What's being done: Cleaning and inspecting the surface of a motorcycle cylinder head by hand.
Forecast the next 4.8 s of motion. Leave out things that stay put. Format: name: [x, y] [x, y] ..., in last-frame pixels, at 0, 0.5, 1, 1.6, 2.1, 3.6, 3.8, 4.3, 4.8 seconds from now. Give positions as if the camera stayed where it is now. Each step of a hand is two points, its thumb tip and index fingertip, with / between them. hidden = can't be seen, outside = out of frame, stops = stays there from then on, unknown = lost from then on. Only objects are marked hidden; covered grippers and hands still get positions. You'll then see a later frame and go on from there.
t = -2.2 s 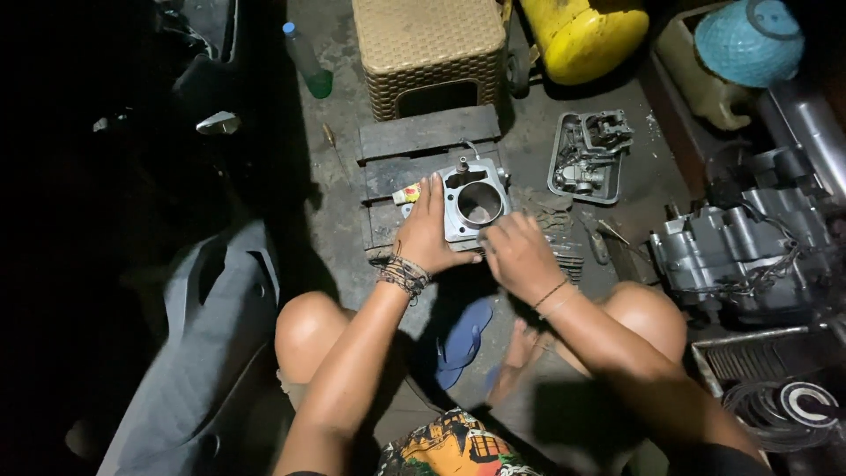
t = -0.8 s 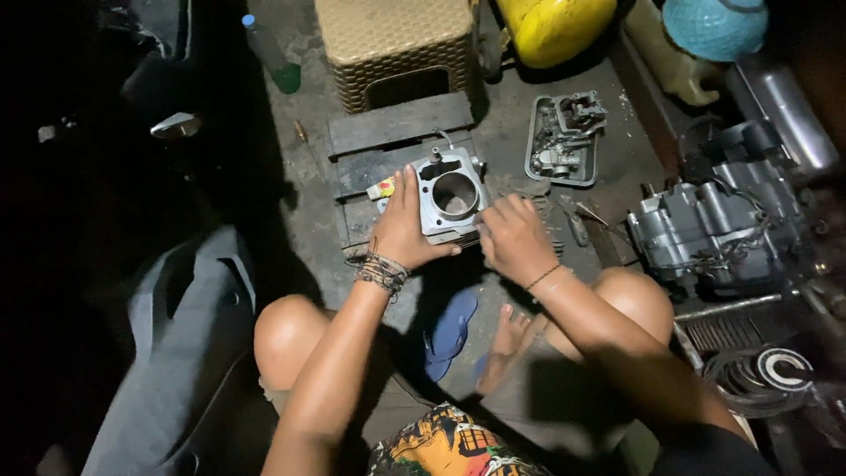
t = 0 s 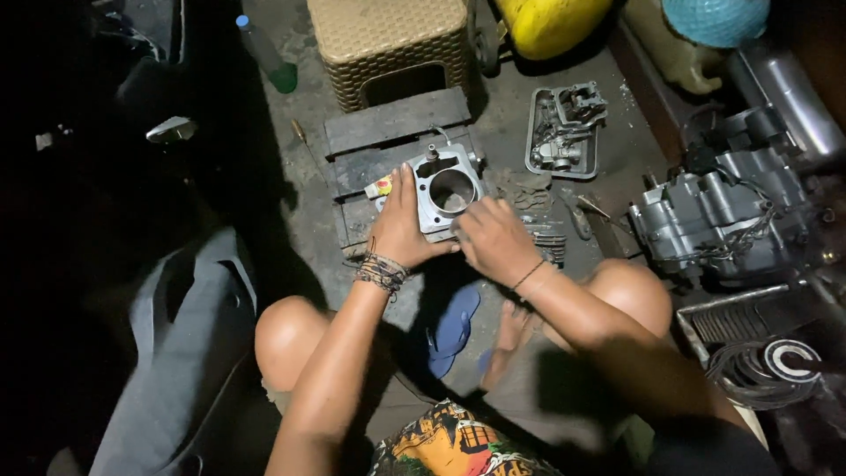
gray abrasive cloth: [457, 226] [457, 226] [465, 225] [499, 214] [477, 220] hidden hidden hidden [465, 225]
right hand: [465, 240]/[467, 231] [463, 236]/[467, 231] [470, 235]/[473, 228] [492, 217]/[495, 208] [482, 223]/[488, 221] [465, 248]/[450, 232] [467, 257]/[444, 237] [476, 261]/[448, 229] [468, 232]/[463, 215]

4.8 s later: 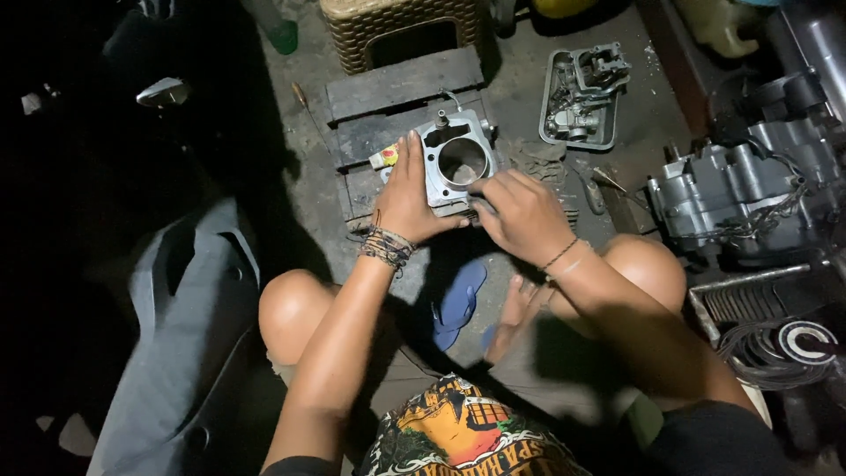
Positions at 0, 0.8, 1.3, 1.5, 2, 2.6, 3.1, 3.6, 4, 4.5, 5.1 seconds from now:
gray abrasive cloth: [476, 197] [478, 194] [471, 199] [472, 203] [473, 230] [443, 208] [452, 202] [454, 199] [395, 184] [463, 197] [450, 197]
left hand: [469, 221]/[414, 128] [477, 221]/[468, 183] [433, 192]/[426, 193] [430, 213]/[424, 209] [447, 238]/[447, 227] [433, 212]/[439, 192] [454, 200]/[449, 187] [457, 197]/[450, 195] [395, 181]/[393, 186] [463, 199]/[461, 192] [443, 194]/[442, 197]
right hand: [479, 205]/[474, 187] [493, 185]/[485, 167] [491, 216]/[491, 211] [506, 199]/[505, 196] [488, 230]/[471, 230] [517, 203]/[526, 196] [510, 213]/[508, 183] [500, 221]/[506, 178] stops

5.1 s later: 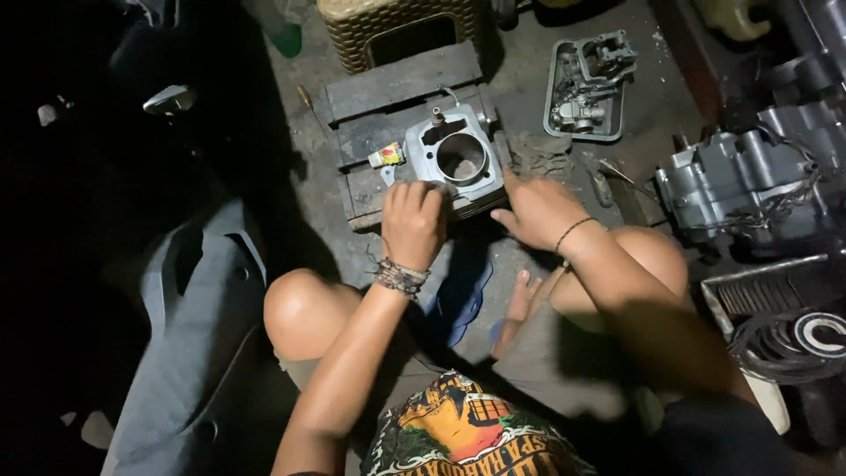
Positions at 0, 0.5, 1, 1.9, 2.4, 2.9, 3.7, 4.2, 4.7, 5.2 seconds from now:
gray abrasive cloth: [448, 193] [450, 190] [431, 192] [443, 200] [434, 198] [435, 198] [434, 244] [484, 219] [482, 202] [456, 206]
left hand: [441, 190]/[440, 193] [446, 189]/[444, 194] [422, 190]/[422, 193] [440, 195]/[440, 201] [431, 200]/[433, 202] [433, 205]/[436, 199] [444, 230]/[441, 215] [451, 223]/[402, 164] [462, 219]/[401, 166] [455, 220]/[401, 165]
right hand: [500, 214]/[510, 169] [492, 203]/[505, 195] [489, 203]/[499, 189] [490, 204]/[498, 189] [484, 208]/[495, 194] [487, 207]/[497, 191] [451, 238]/[436, 212] [478, 204]/[474, 191] [502, 200]/[481, 176] [459, 208]/[457, 196]

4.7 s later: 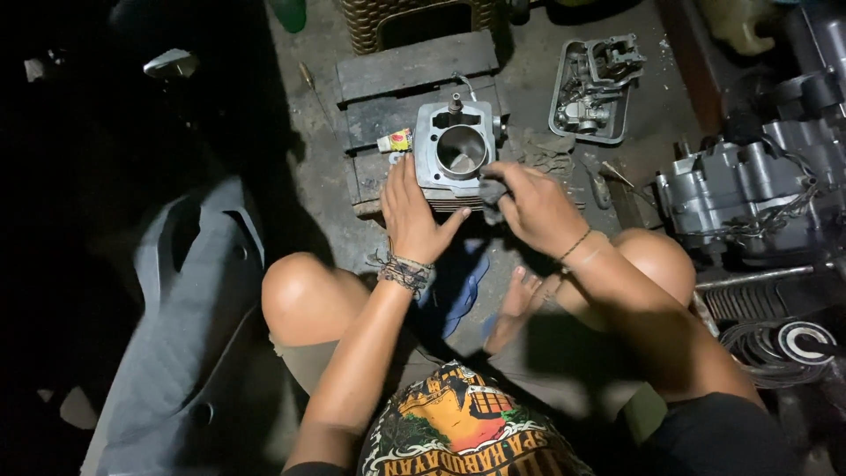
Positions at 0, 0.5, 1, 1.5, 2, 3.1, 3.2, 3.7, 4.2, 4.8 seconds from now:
gray abrasive cloth: [490, 196] [465, 198] [475, 203] stops
right hand: [511, 195]/[492, 170] [468, 200]/[467, 188] [482, 196]/[488, 197] [488, 192]/[496, 201] [491, 199]/[495, 198] [488, 192]/[492, 196] [483, 188]/[490, 197] [489, 191]/[494, 195] [482, 191]/[482, 195] [489, 199]/[488, 194]

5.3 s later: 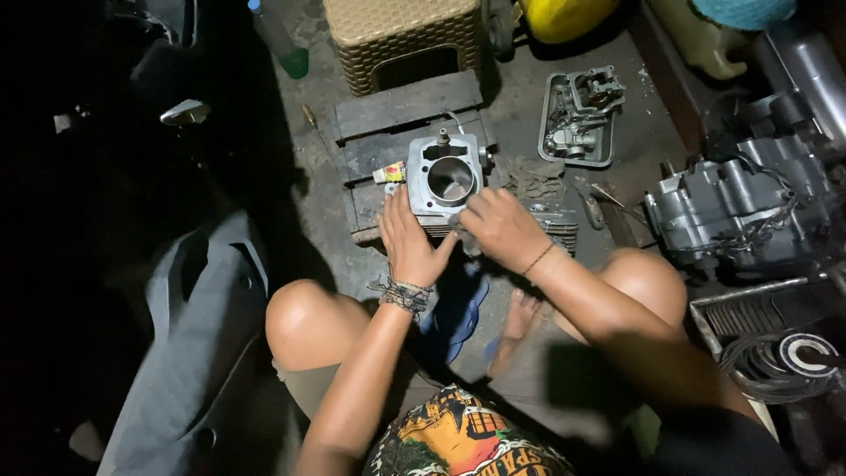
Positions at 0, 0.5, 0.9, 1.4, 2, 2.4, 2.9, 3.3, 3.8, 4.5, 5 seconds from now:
gray abrasive cloth: [464, 233] [453, 218] [469, 230] [467, 233] [450, 220] [479, 233] [472, 234] [457, 229] [454, 229] [457, 231] [435, 226]
right hand: [470, 220]/[469, 220] [453, 211]/[459, 219] [475, 218]/[476, 219] [468, 214]/[475, 221] [447, 213]/[453, 220] [481, 219]/[489, 219] [479, 217]/[488, 217] [460, 212]/[465, 219] [458, 217]/[465, 222] [469, 234]/[463, 209] [448, 245]/[436, 210]

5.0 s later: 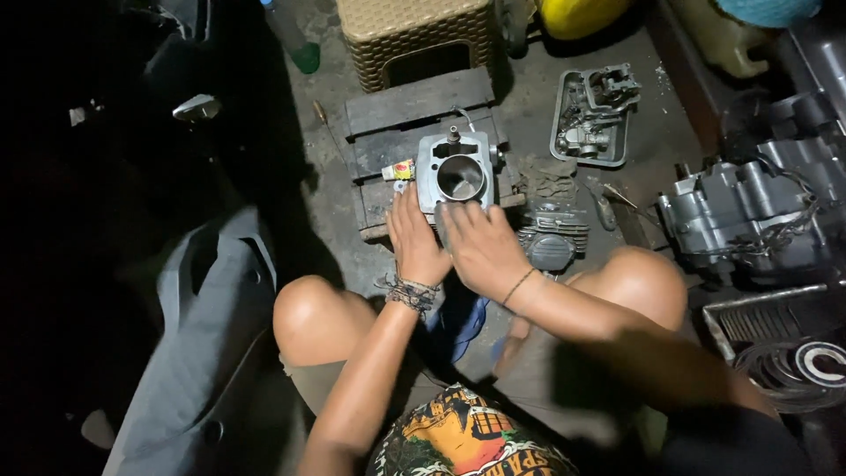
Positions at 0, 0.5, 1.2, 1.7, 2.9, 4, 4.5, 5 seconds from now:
gray abrasive cloth: [442, 223] [442, 227] [457, 230] [459, 232] [470, 229] [490, 229] [482, 224] [501, 216]
left hand: [449, 230]/[413, 183] [450, 232]/[413, 184] [450, 236]/[409, 183] [455, 236]/[409, 184] [461, 234]/[412, 183] [467, 230]/[411, 182] stops
right hand: [455, 243]/[443, 207] [457, 240]/[442, 204] [478, 243]/[464, 204] [476, 243]/[465, 209] [477, 238]/[475, 210] [505, 212]/[507, 206] [495, 214]/[491, 209] [502, 192]/[509, 190]

